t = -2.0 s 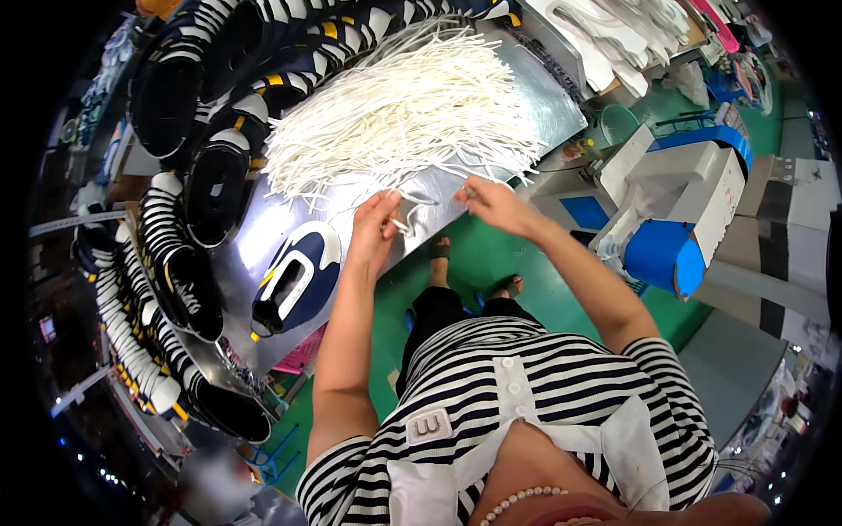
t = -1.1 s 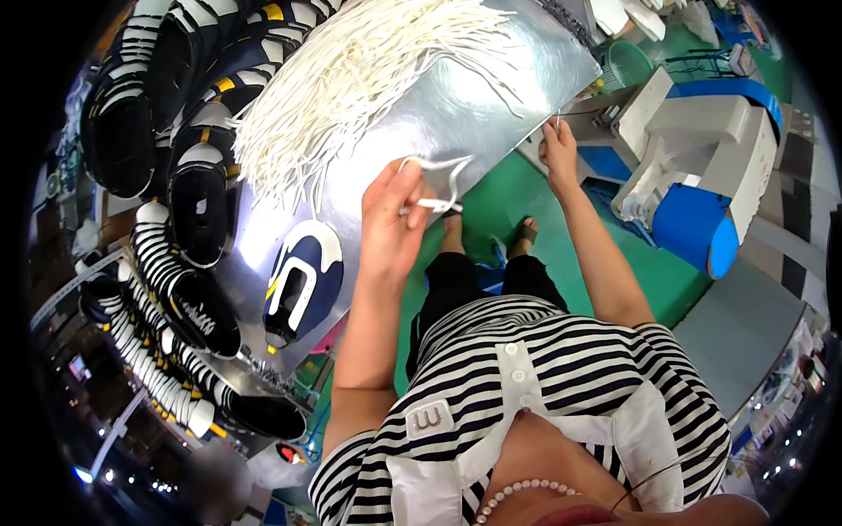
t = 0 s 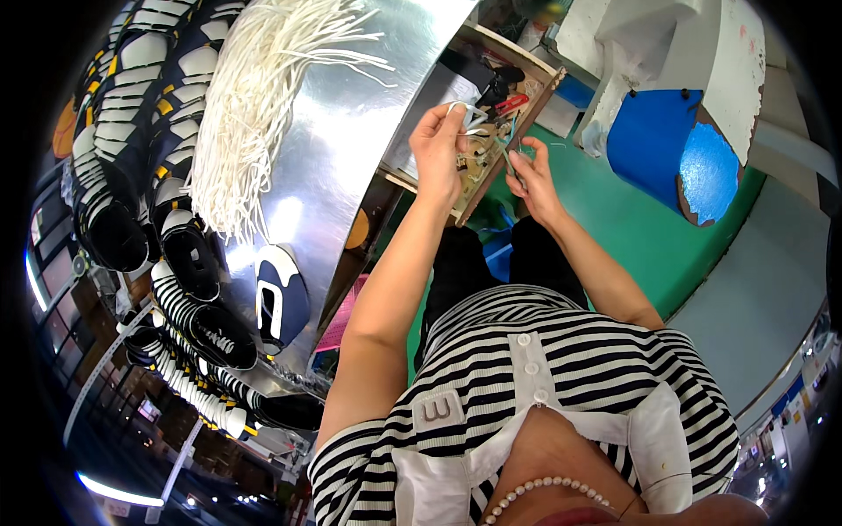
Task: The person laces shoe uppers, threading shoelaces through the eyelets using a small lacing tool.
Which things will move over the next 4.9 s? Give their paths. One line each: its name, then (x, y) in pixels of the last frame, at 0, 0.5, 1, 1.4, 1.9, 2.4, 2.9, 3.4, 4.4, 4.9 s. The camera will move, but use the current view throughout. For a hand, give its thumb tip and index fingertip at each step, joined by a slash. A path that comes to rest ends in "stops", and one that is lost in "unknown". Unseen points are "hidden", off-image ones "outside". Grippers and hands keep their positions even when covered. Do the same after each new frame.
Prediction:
bunched white shoelace: (470, 118) (471, 154) hidden hidden hidden hidden hidden hidden hidden hidden
wooden drawer: (487, 125) (480, 132) (438, 105) hidden hidden hidden hidden hidden hidden hidden
left hand: (460, 107)/(462, 110) (453, 162)/(457, 161) (412, 257)/(413, 251) (420, 194)/(419, 188) (404, 169)/(401, 162) (387, 180)/(381, 171) (369, 215)/(359, 202) (186, 485)/(159, 461) outside outside
right hand: (512, 154)/(521, 143) (503, 156)/(511, 143) (448, 127)/(459, 105) (461, 147)/(458, 134) (451, 199)/(448, 187) (408, 114)/(397, 87) unknown

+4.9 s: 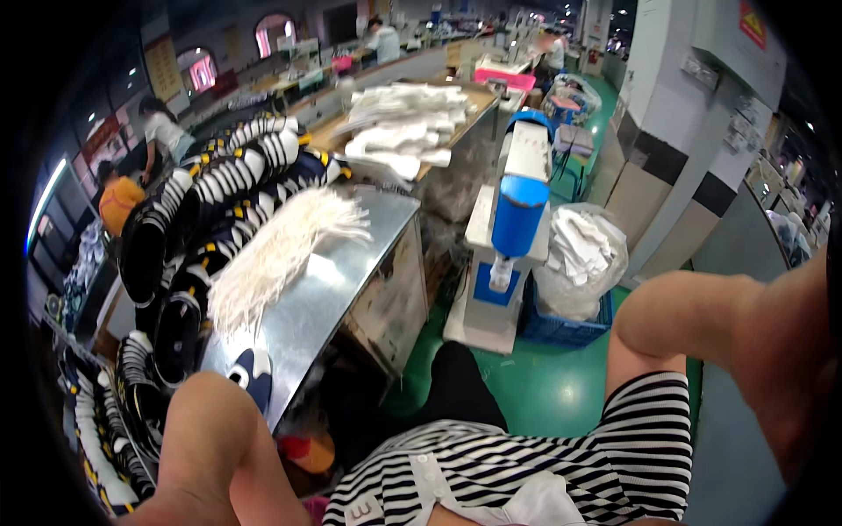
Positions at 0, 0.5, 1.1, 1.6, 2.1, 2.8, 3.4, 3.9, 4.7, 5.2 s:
navy, white and yellow shoe upper: (251, 377) (251, 377) (251, 377) (251, 377) (251, 377) (251, 377) (237, 377) (240, 384) (269, 376) (256, 355)
single white shoelace: hidden hidden hidden hidden hidden hidden (259, 324) (238, 203) (310, 347) (279, 347)
left hand: (363, 486)/(335, 410) (371, 213)/(392, 227) (332, 426)/(323, 404) (302, 437)/(298, 423) (322, 473)/(319, 471) (332, 463)/(327, 463) (245, 392)/(226, 377) (245, 393)/(235, 390) (275, 372)/(272, 373) (249, 338)/(271, 342)
right hand: (782, 446)/(810, 388) (458, 247)/(446, 252) (379, 316)/(385, 320) (482, 397)/(490, 402) (456, 385)/(462, 392) (425, 356)/(429, 361) (261, 316)/(256, 318) (230, 143)/(227, 140) (279, 325)/(280, 329) (267, 331)/(269, 337)

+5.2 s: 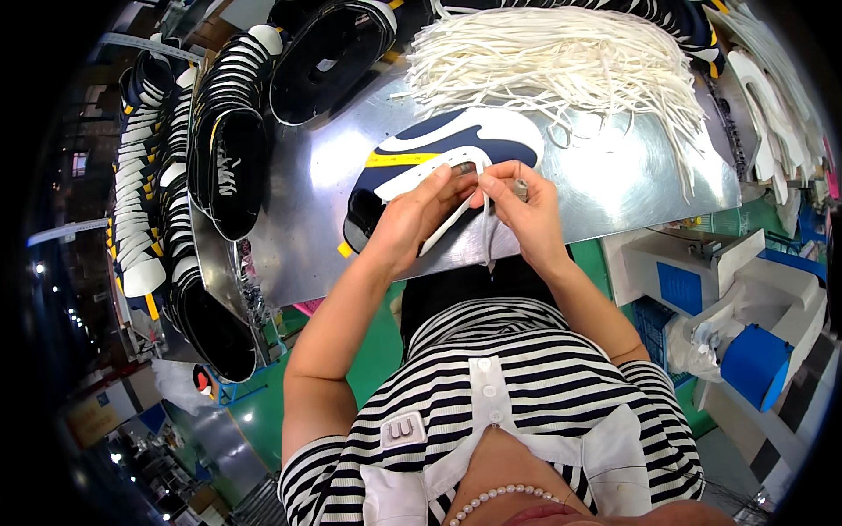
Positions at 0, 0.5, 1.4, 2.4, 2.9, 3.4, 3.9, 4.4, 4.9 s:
navy, white and yellow shoe upper: (434, 171) (434, 195) (425, 202) (448, 157) (415, 136) (434, 190) (433, 187) (445, 192) (432, 194)
single white shoelace: (485, 217) (492, 243) (481, 214) (512, 163) (481, 193) (507, 206) (499, 181) (503, 176) (502, 191)
small metal lacing tool: (516, 188) (512, 203) (499, 180) hidden hidden (529, 189) (511, 155) (507, 222) (559, 194)
left hand: (446, 165)/(470, 174) (468, 195)/(478, 199) (470, 205)/(469, 174) (458, 198)/(453, 177) (424, 177)/(415, 149) (453, 221)/(451, 198) (480, 200)/(465, 199) (481, 202)/(464, 204) (462, 216)/(459, 206)
right hand: (485, 181)/(479, 185) (484, 204)/(485, 208) (504, 191)/(504, 173) (542, 152)/(540, 145) (518, 296)/(521, 292) (501, 200)/(495, 187) (483, 160)/(487, 142) (505, 228)/(509, 221) (479, 225)/(479, 212)

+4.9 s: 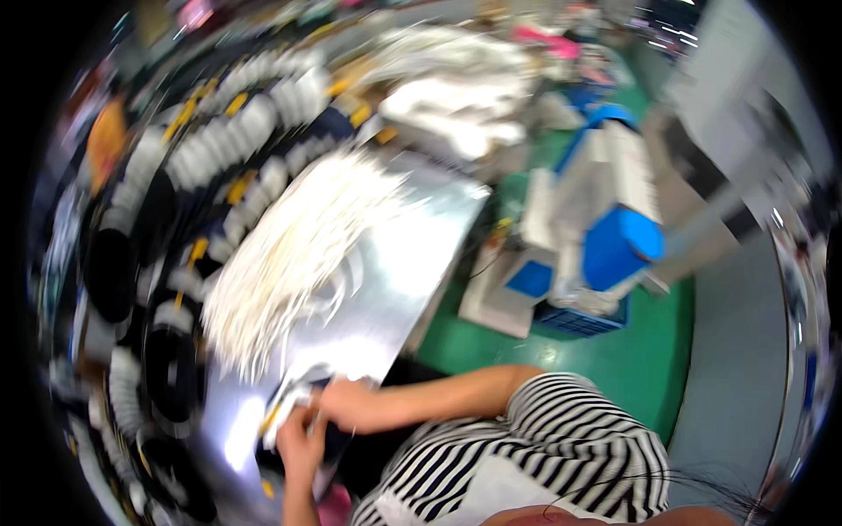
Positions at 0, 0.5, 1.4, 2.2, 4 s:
navy, white and yellow shoe upper: (300, 414) (305, 407) (308, 398) (313, 401) (315, 370)
single white shoelace: (326, 381) (331, 393) (333, 408) (338, 412) (302, 339)
small metal lacing tool: (355, 350) (365, 302) hidden hidden (345, 312)
left hand: (325, 414)/(319, 409) (317, 428)/(315, 417) (305, 407)/(303, 400) (312, 409)/(311, 404) (274, 367)/(279, 371)
right hand: (342, 409)/(335, 402) (352, 340)/(351, 319) (325, 372)/(327, 342) (331, 382)/(330, 353) (326, 334)/(335, 332)

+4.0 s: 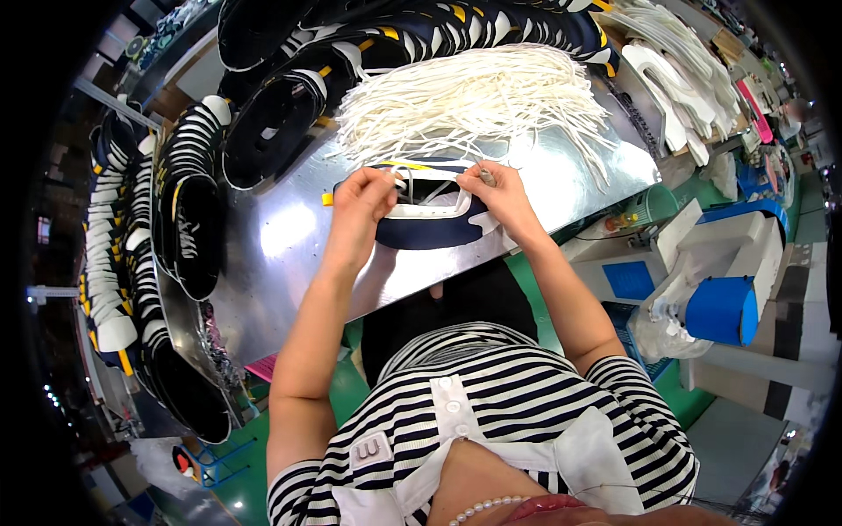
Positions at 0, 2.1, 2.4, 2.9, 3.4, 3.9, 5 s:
navy, white and yellow shoe upper: (424, 206) (428, 219) (417, 219) (405, 213) (407, 219) (397, 222) (408, 229)
single white shoelace: (432, 171) (469, 248) (465, 235) (449, 240) (443, 243) stops
small metal lacing tool: (485, 176) (472, 214) (480, 200) (462, 202) (449, 206) (455, 213) hidden
left hand: (389, 177)/(391, 185) (447, 216)/(442, 208) (403, 218)/(389, 201) (427, 205)/(428, 220) (421, 211)/(419, 217) (412, 216)/(404, 212) (409, 223)/(405, 203)
right hand: (456, 182)/(461, 187) (448, 221)/(446, 217) (449, 191)/(447, 188) (440, 209)/(451, 184) (432, 211)/(441, 195) (441, 211)/(444, 208) (429, 195)/(428, 185)

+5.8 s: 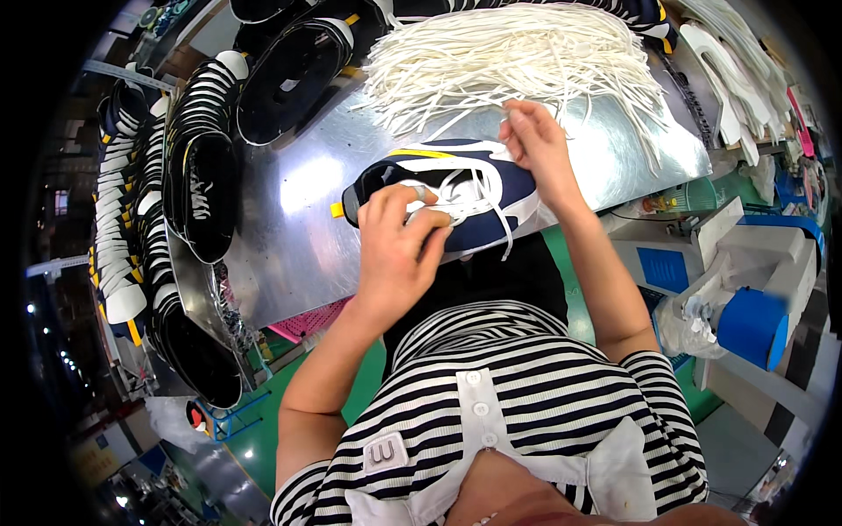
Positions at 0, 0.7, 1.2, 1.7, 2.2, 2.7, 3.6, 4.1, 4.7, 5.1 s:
navy, white and yellow shoe upper: (447, 195) (455, 189) (451, 169) (451, 181) (486, 178) (463, 164) (471, 172) (462, 201) (455, 187) (462, 178)
single white shoelace: (484, 195) (496, 190) (484, 165) (493, 244) hidden hidden (505, 168) (495, 213) (497, 217) hidden
small metal lacing tool: hidden (500, 207) (487, 196) hidden hidden hidden hidden (506, 164) (507, 186) (472, 161)
left hand: (442, 229)/(439, 220) (463, 210)/(446, 196) (462, 199)/(450, 187) (483, 224)/(479, 211) (468, 218)/(465, 209) (454, 206)/(453, 196) (469, 207)/(465, 188) (481, 186)/(464, 162) (474, 188)/(457, 155) (458, 187)/(462, 160)
right hand: (519, 112)/(510, 104) (516, 210)/(514, 203) (493, 203)/(497, 203) (487, 206)/(493, 206) (475, 201)/(466, 187) (452, 181)/(447, 168) (543, 100)/(538, 89) (482, 171)/(483, 158) (503, 190)/(511, 185) (479, 186)/(487, 170)

